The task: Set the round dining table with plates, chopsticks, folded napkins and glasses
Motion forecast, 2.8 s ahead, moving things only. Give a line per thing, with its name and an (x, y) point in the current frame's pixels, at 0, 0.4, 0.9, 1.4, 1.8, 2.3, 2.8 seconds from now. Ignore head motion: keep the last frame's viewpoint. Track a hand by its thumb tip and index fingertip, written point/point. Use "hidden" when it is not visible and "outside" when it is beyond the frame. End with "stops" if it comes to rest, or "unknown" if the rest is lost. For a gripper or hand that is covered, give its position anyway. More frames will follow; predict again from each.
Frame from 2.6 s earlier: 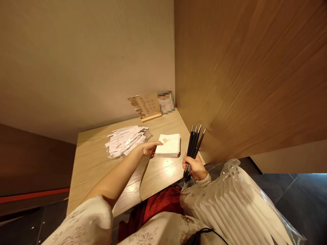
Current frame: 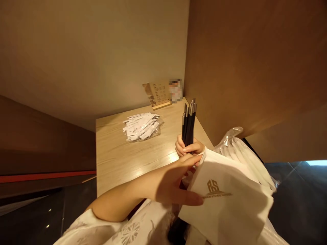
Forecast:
stack of white napkins with gold logo: (227, 201) (215, 183) (205, 168) (207, 166) (207, 169) (211, 173) (210, 179)
bundle of black chopsticks: (189, 128) (182, 131) (183, 128) (183, 128) (185, 129) (189, 131) (188, 132)
stack of white plates in clear plastic bag: (245, 160) (231, 148) (228, 144) (229, 144) (230, 147) (236, 152) (235, 154)
left hand: (202, 204)/(210, 160) (155, 157)/(168, 148) unknown
right hand: (184, 151)/(185, 147) (176, 151)/(177, 147) (177, 146)/(178, 143) (176, 145)/(178, 142) (178, 147)/(180, 144) (182, 149)/(184, 145) (180, 151)/(181, 147)

